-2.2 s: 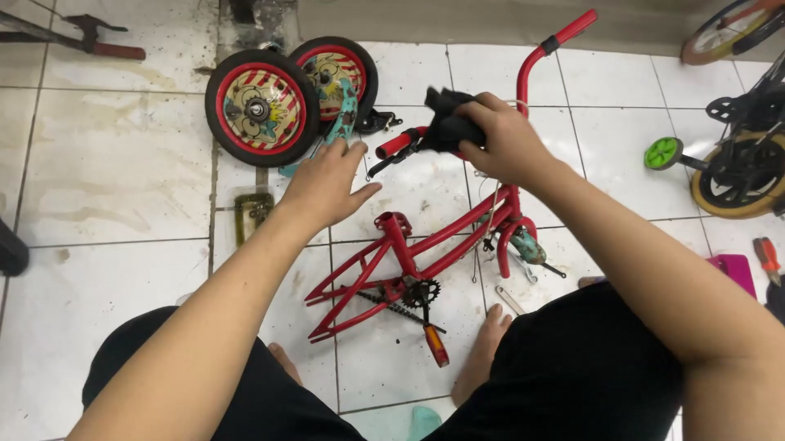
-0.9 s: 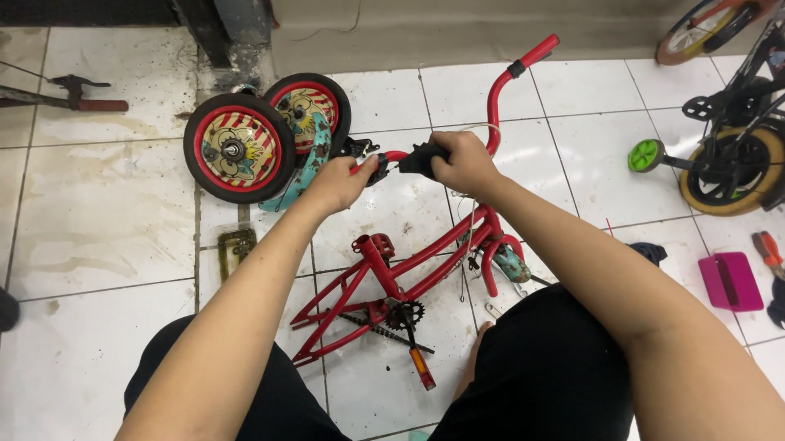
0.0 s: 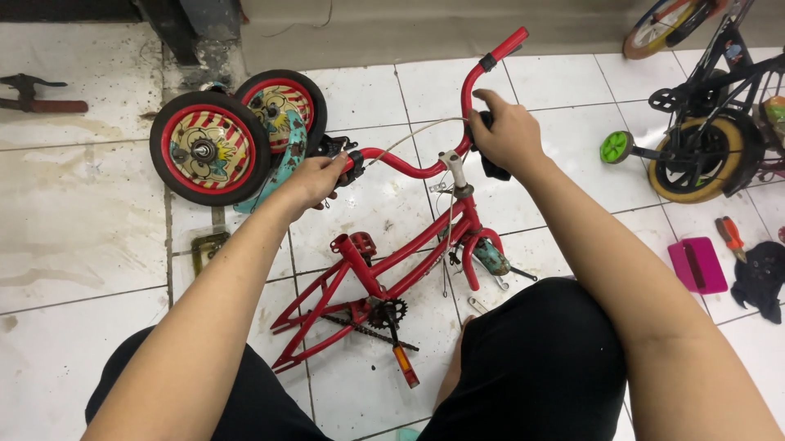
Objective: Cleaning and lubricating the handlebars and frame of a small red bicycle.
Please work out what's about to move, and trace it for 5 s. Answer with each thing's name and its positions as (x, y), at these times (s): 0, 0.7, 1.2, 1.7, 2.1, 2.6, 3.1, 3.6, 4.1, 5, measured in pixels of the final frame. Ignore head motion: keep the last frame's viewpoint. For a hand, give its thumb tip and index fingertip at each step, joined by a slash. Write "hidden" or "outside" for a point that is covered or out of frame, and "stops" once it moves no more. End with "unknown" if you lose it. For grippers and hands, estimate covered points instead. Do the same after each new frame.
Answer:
small red bicycle frame with handlebars: (423, 239) (427, 238) (427, 237) (419, 215) (406, 198) (404, 208) (403, 200) (404, 199) (406, 201) (410, 210)
black wiping cloth: (492, 157) (485, 173) (474, 146) (501, 130) (498, 137) (496, 171) (494, 165) (492, 164) (501, 177) (597, 125)
left hand: (345, 156)/(345, 180) (348, 164)/(342, 185) (349, 167)/(342, 177) (338, 158)/(328, 165) (337, 157)/(327, 154) (342, 154)/(325, 150) (344, 200)/(310, 178) (346, 197)/(319, 204) (348, 198)/(322, 204) (341, 237)/(313, 235)
right hand: (471, 115)/(475, 99) (476, 118)/(481, 126) (475, 104)/(478, 120) (518, 95)/(517, 101) (511, 100)/(511, 110) (491, 116)/(493, 130) (503, 112)/(500, 126) (503, 106)/(499, 121) (497, 123)/(509, 133) (595, 89)/(633, 81)

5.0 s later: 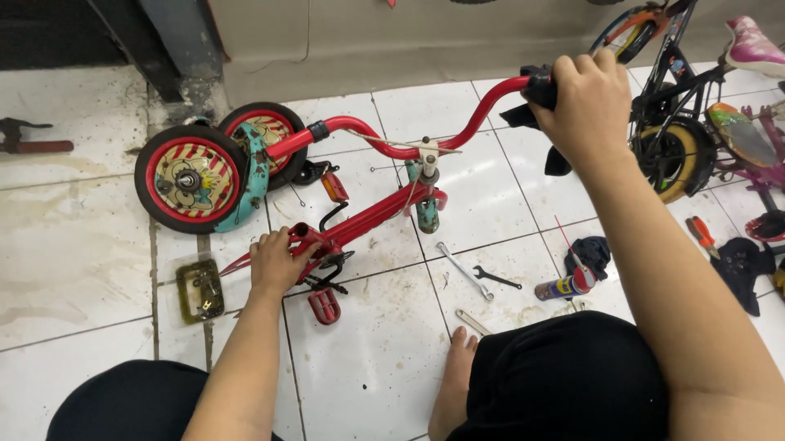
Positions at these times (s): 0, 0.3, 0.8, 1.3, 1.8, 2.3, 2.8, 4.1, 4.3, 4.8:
small red bicycle frame with handlebars: (383, 211) (385, 212) (395, 213) (398, 212) (413, 225) (421, 240) (397, 207) (371, 198) stops
black wiping cloth: (537, 120) (543, 133) (554, 145) (553, 157) (602, 169) (615, 196) (575, 164) (509, 204) (516, 203) (521, 185)
left hand: (321, 245)/(295, 245) (324, 249)/(297, 256) (337, 262)/(311, 272) (339, 270)/(316, 277) (362, 294)/(342, 280) (368, 326)/(351, 310) (349, 279)/(330, 269) (325, 270)/(296, 249) (336, 251)/(306, 225) (330, 252)/(319, 236)
right hand: (531, 89)/(560, 79) (541, 102)/(568, 92) (551, 111)/(577, 110) (543, 118)/(574, 115) (597, 145)/(625, 144) (609, 178)/(644, 177) (586, 107)/(622, 115) (509, 150)/(526, 140) (508, 154)/(527, 143) (521, 144)/(542, 126)

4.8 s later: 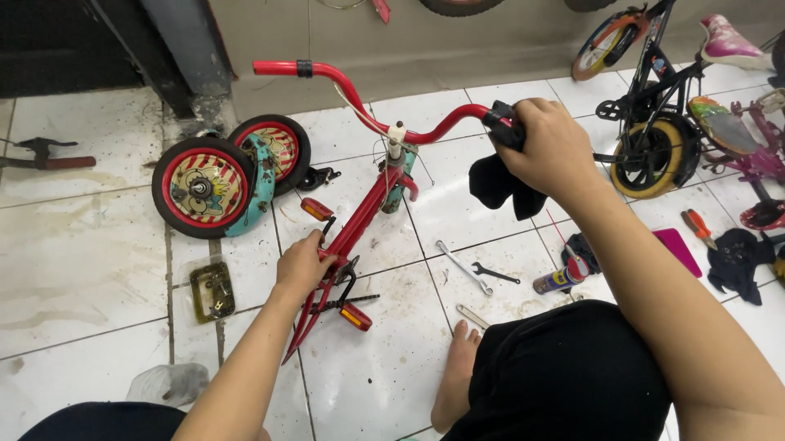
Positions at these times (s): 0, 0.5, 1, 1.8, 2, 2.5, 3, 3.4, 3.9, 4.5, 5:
black wiping cloth: (503, 184) (499, 190) (510, 210) (461, 151) (464, 149) (409, 148) (402, 151) (388, 149) (388, 144) (370, 123) (381, 131)
left hand: (332, 259)/(322, 245) (331, 268)/(320, 257) (334, 271)/(326, 264) (334, 272)/(328, 263) (331, 270)/(328, 265) (348, 265)/(333, 260) (350, 253)/(341, 246) (340, 267)/(334, 250) (332, 268)/(332, 260) (329, 270)/(330, 267) (328, 272)/(329, 265)
right hand: (500, 146)/(518, 129) (494, 161)/(498, 141) (507, 183)/(505, 165) (472, 123)/(499, 116) (467, 70)/(494, 64) (392, 135)/(400, 135) (387, 146)/(389, 135) (378, 143)/(379, 132) (385, 134)/(385, 123) (382, 139)/(374, 122) (393, 144)/(391, 126)

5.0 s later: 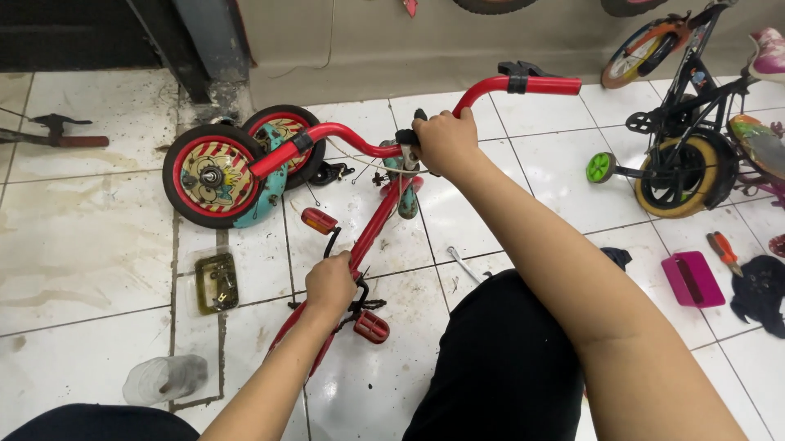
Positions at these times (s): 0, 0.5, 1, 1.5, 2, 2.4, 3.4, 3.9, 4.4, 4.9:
small red bicycle frame with handlebars: (380, 218) (383, 219) (386, 217) (390, 213) (394, 211) (393, 212) (389, 216) (371, 237) (375, 227) (367, 240)
black wiping cloth: (411, 135) (429, 168) (430, 167) (500, 142) (494, 157) (496, 167) (482, 148) (374, 211) (360, 238) (420, 199)
right hand: (423, 150)/(422, 131) (441, 159)/(448, 159) (447, 158)/(449, 154) (532, 127)/(526, 125) (491, 147)/(514, 140) (492, 144)/(512, 146) (483, 125)/(490, 125) (378, 231)/(369, 216) (369, 229)/(362, 228) (373, 227)/(375, 225)

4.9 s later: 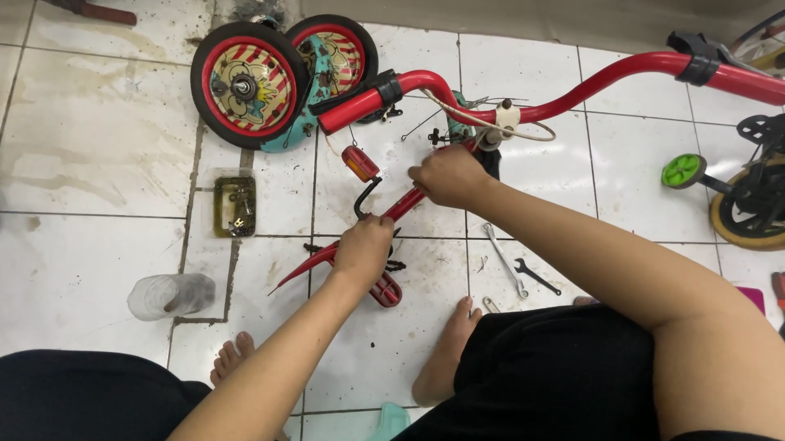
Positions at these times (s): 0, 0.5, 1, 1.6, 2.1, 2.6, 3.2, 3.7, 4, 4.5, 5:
small red bicycle frame with handlebars: (415, 196) (419, 188) (417, 192) (421, 190) (430, 194) (426, 195) (434, 187) (433, 192) (428, 193) (428, 194) (441, 181)
black wiping cloth: (486, 162) (426, 212) (424, 212) (441, 204) (458, 204) (443, 192) (575, 252) (483, 223) (481, 224) (470, 214) (468, 189)
right hand: (423, 183)/(425, 179) (398, 202)/(399, 199) (410, 178)/(415, 173) (431, 172)/(434, 169) (449, 176)/(456, 168) (440, 180)/(433, 169) (581, 238)/(575, 230) (480, 201)/(469, 176) (464, 190)/(447, 164) (433, 165)/(433, 144) (422, 210)/(393, 199)

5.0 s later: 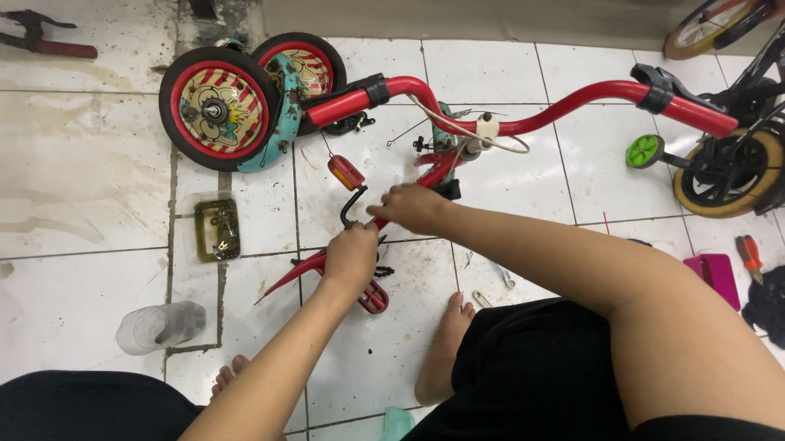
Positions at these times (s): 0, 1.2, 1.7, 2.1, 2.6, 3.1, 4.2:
small red bicycle frame with handlebars: (420, 186) (413, 199) (407, 196) (408, 194) (411, 188) (431, 185) (436, 178)
black wiping cloth: (446, 191) (424, 213) (412, 214) (403, 214) (389, 226) (744, 94) (612, 107)
left hand: (360, 243)/(365, 236) (358, 243)/(363, 240) (361, 242)/(365, 238) (364, 247)/(367, 237) (366, 244)/(367, 234) (371, 239)/(374, 237) (391, 248)/(389, 237)
right hand: (404, 216)/(375, 208) (440, 215)/(443, 218) (421, 214)/(429, 205) (413, 214)/(418, 203) (392, 228)/(392, 215) outside (597, 117)/(629, 95)

